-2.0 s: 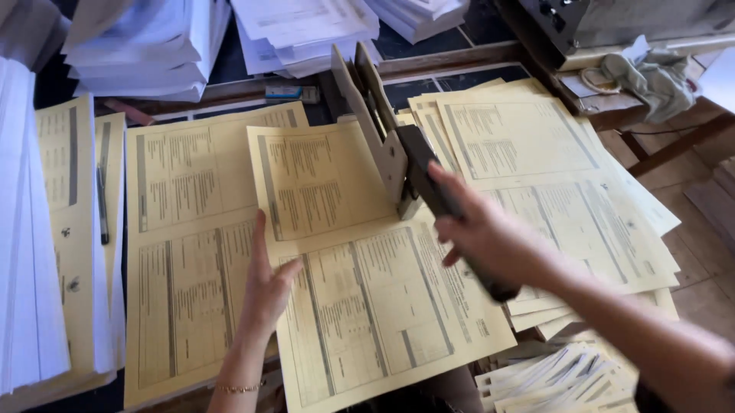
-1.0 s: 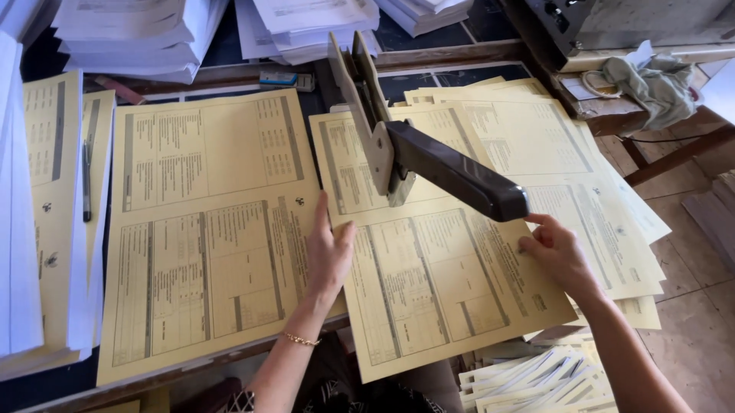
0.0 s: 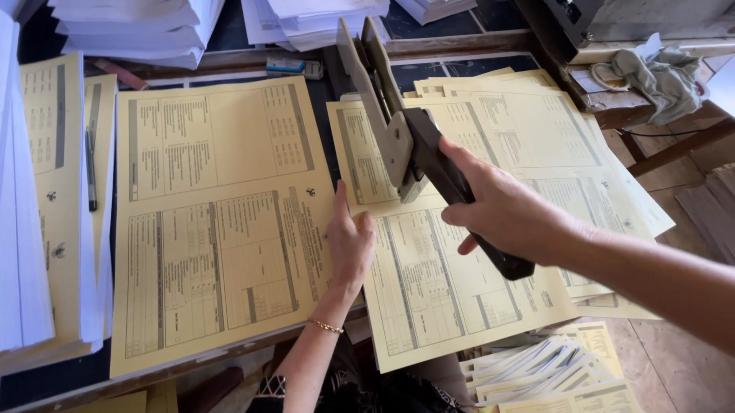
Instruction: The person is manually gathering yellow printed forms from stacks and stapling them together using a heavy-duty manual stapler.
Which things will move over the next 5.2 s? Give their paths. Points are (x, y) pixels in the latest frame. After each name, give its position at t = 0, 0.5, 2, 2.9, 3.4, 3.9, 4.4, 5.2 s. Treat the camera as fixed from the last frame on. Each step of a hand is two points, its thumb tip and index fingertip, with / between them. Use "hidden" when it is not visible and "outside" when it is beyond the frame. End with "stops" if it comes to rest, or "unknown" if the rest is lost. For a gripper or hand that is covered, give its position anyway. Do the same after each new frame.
yellow printed form set: (436, 212) (437, 216) (556, 206) (546, 197) stops
yellow printed form set: (220, 201) (220, 201) (218, 214) (204, 200) (218, 206) (356, 264) (372, 238) (363, 233)
left hand: (362, 222)/(341, 187) (362, 218)/(342, 182) (307, 187)/(305, 195) (310, 185)/(305, 189) (281, 210)/(266, 198) (264, 289)/(225, 221) (297, 258)/(297, 224) (299, 260)/(298, 216)
right hand: (450, 225)/(439, 146) (434, 236)/(418, 194) (618, 299)/(605, 331) (323, 232)/(324, 236) (329, 232)/(323, 216) (449, 285)/(447, 262) (465, 237)/(470, 210) (435, 236)/(440, 160)

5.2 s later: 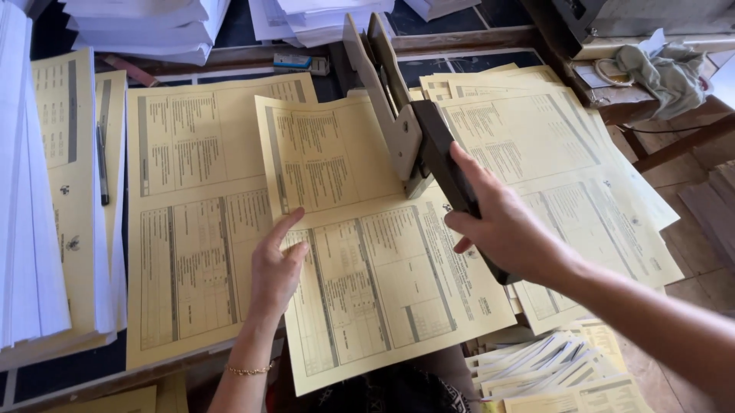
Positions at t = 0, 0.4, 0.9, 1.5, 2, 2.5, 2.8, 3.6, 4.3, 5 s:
yellow printed form set: (377, 218) (385, 220) (408, 221) (454, 202) (458, 198) (446, 203) (456, 203) (456, 203) (554, 183) (545, 175)
yellow printed form set: (218, 201) (218, 201) (218, 201) (218, 201) (218, 201) (218, 201) (218, 201) (230, 207) (233, 200) (234, 194)
left hand: (309, 249)/(307, 206) (306, 246)/(264, 192) (323, 245)/(281, 192) (383, 226)/(353, 178) (377, 222)/(353, 179) (379, 222)/(353, 181) (340, 188)/(334, 172) (310, 180)/(311, 186) (316, 177)/(316, 189) (320, 179)/(319, 178)
right hand: (444, 223)/(449, 148) (461, 191)/(447, 136) (485, 241)/(484, 215) (532, 231)/(538, 211) (496, 119)/(476, 100) (434, 224)/(435, 174) (460, 166)/(443, 121) (492, 312)/(467, 352) (602, 290)/(604, 283) (383, 235)/(370, 231)

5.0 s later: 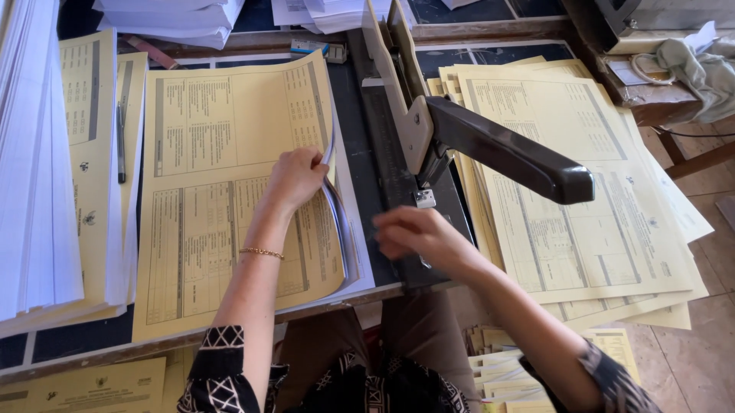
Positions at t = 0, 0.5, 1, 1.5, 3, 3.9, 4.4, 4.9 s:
yellow printed form set: (241, 184) (241, 187) (244, 187) (297, 269) (308, 258) (379, 218) (378, 220) (371, 219)
left hand: (330, 172)/(329, 171) (328, 169)/(329, 170) (333, 160)/(322, 165) (177, 289)/(143, 263) (231, 260)/(227, 245) (310, 225)/(282, 158) (312, 223)/(311, 181) (311, 224)/(308, 180)
right hand: (388, 232)/(376, 228) (348, 203)/(339, 196) (328, 177)/(337, 195) (385, 266)/(369, 244) (416, 258)/(407, 218) (468, 217)/(476, 183) (475, 171)/(463, 130) (438, 235)/(445, 177)

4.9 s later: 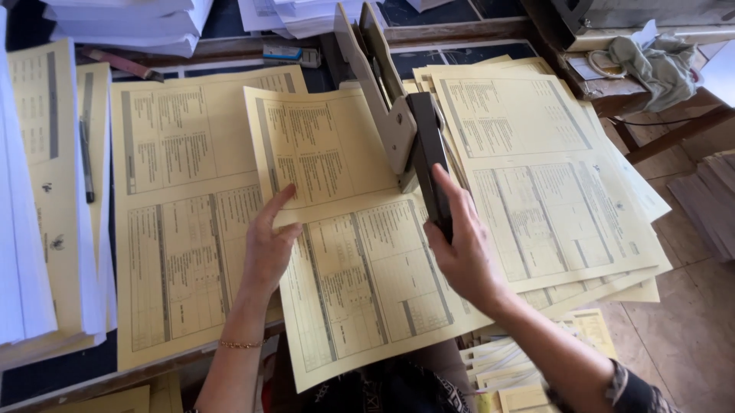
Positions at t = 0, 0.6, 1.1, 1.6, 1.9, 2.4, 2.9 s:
yellow printed form set: (362, 216) (366, 217) (444, 198) (447, 192) (442, 191) stops
left hand: (300, 225)/(294, 181) (302, 227)/(255, 178) (355, 208)/(310, 169) (367, 189)/(338, 163) stops
right hand: (430, 227)/(435, 169) (482, 207)/(472, 192) (530, 233)/(537, 199) (549, 210)/(545, 188) (551, 183)/(539, 172) (460, 183)/(444, 120) (436, 213)/(440, 148)

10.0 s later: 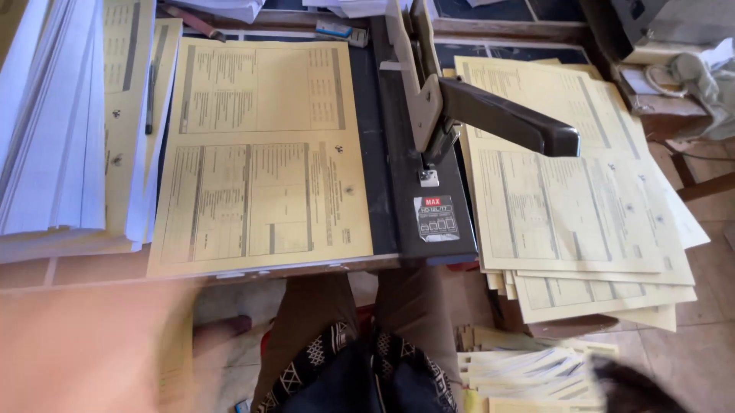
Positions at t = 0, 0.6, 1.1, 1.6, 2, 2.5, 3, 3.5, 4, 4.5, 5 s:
bundle of yellow and white forms: (262, 143) (261, 137) (295, 231) (298, 211) (312, 209) (319, 206) (325, 207) (318, 211) (280, 175) (280, 169) (247, 42)
single yellow printed form: hidden hidden hidden hidden hidden hidden (367, 207) (388, 226) (377, 198) (362, 280) (362, 280)
left hand: (275, 217)/(270, 157) (195, 240)/(161, 218) (207, 274)/(196, 249) (323, 223)/(308, 219) (335, 211)/(325, 222) (341, 211)/(327, 220) (343, 207)/(330, 222) (334, 210)/(321, 225) (235, 158)/(240, 155) (208, 166)/(174, 134) (111, 84)/(87, 47)
right hand: (492, 352)/(459, 336) (340, 168)/(355, 159) (395, 265)/(403, 234) (361, 306)/(343, 240) (342, 283)/(347, 238) (350, 277)/(353, 229) (360, 271)/(360, 231) (406, 254)/(398, 198) (369, 176)/(360, 172) (342, 157)/(347, 153) (385, 103)/(398, 64)

